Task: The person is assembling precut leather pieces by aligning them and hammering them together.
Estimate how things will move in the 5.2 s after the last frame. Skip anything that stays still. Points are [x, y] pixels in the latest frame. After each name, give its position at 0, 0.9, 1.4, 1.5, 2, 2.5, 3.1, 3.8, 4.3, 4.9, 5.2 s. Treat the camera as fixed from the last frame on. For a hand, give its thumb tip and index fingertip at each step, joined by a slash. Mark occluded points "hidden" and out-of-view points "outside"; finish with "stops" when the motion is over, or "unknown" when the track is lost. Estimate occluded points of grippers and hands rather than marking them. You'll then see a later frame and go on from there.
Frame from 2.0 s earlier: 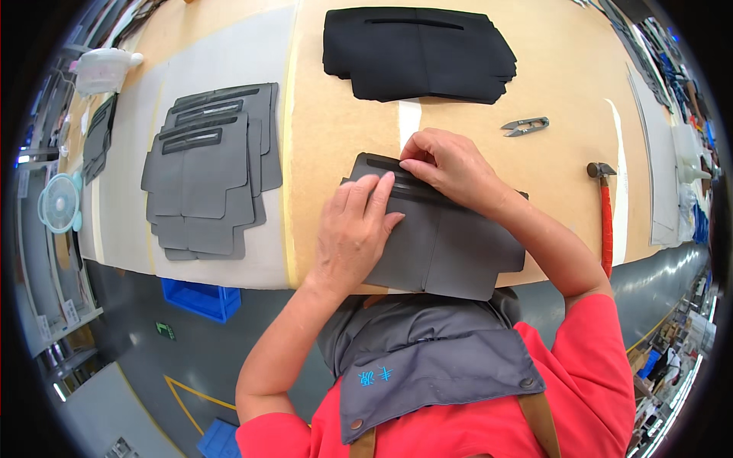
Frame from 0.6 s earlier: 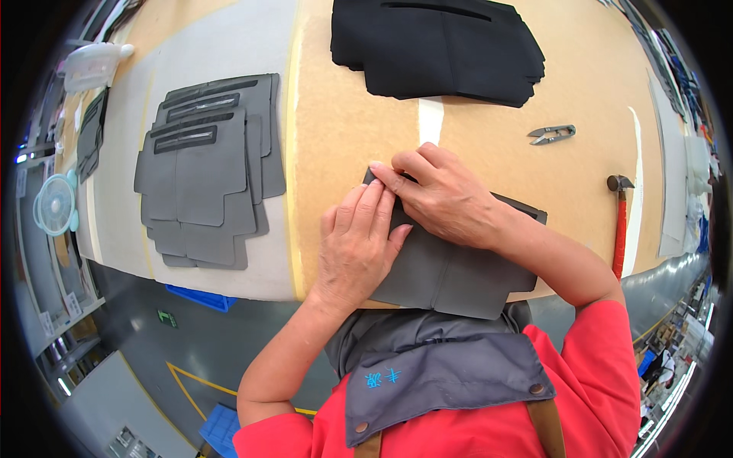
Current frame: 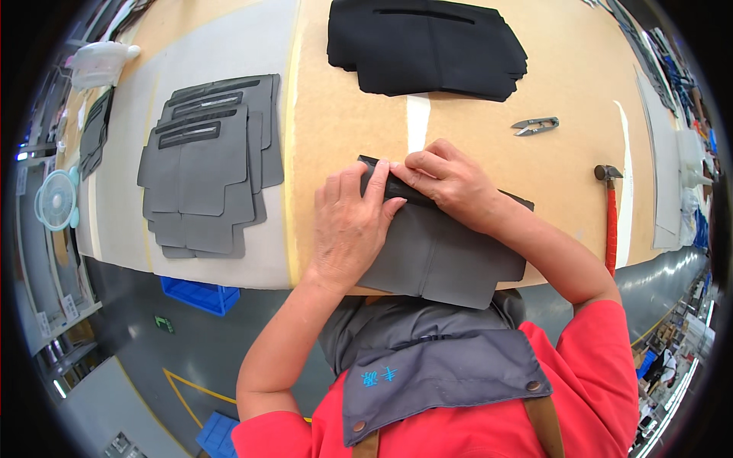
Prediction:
gray leather panel with slot: [433, 243] [380, 238] [395, 236] [394, 237] [389, 242] [390, 243] [389, 243] [387, 244] [387, 246] [382, 248] [420, 223]
left hand: [394, 201]/[381, 162] [370, 197]/[363, 162] [401, 202]/[385, 165] [405, 203]/[393, 165] [413, 213]/[404, 177] [412, 218]/[410, 181] [419, 221]/[419, 186] [439, 238]/[437, 199] [446, 243]/[453, 207] [393, 196]/[402, 171] [383, 194]/[376, 184]
right hand: [422, 184]/[395, 168] [392, 185]/[378, 177] [417, 185]/[408, 175] [423, 182]/[415, 168] [431, 201]/[411, 184] [435, 203]/[423, 187] [450, 209]/[433, 193] [462, 220]/[451, 205] [477, 226]/[464, 211] [534, 121]/[538, 105] [537, 124]/[539, 120]

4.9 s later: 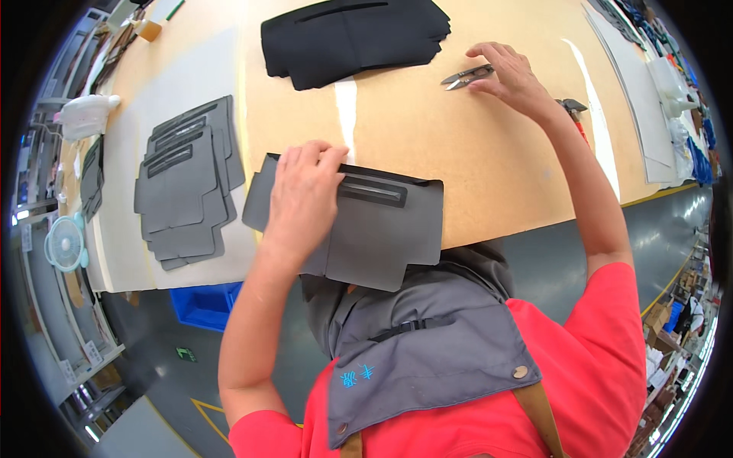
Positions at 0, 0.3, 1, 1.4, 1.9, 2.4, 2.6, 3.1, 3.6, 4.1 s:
gray leather panel with slot: [341, 224] [378, 197] [403, 196] [396, 187] [394, 187] [395, 190] [397, 193] [405, 185] [400, 189] [399, 175]
metal thread snips: [470, 77] [475, 68] [390, 137] [388, 154] [394, 181] [392, 188] [392, 188] [412, 136] [403, 174] [390, 132]
left hand: [343, 175]/[345, 151] [336, 176]/[331, 170] [354, 176]/[359, 182] [349, 173]/[356, 179] [349, 176]/[354, 184] [352, 181]/[356, 187] [352, 183]/[357, 189] [302, 185]/[319, 189] [338, 148]/[345, 156] [350, 180]/[357, 181]
right hand: [473, 77]/[473, 61] [476, 78]/[477, 74] [382, 153]/[386, 164] [393, 169]/[383, 156] [399, 198]/[395, 173] [398, 206]/[393, 181] [401, 206]/[398, 183] [379, 146]/[405, 161] [390, 191]/[411, 181] [381, 149]/[387, 149]

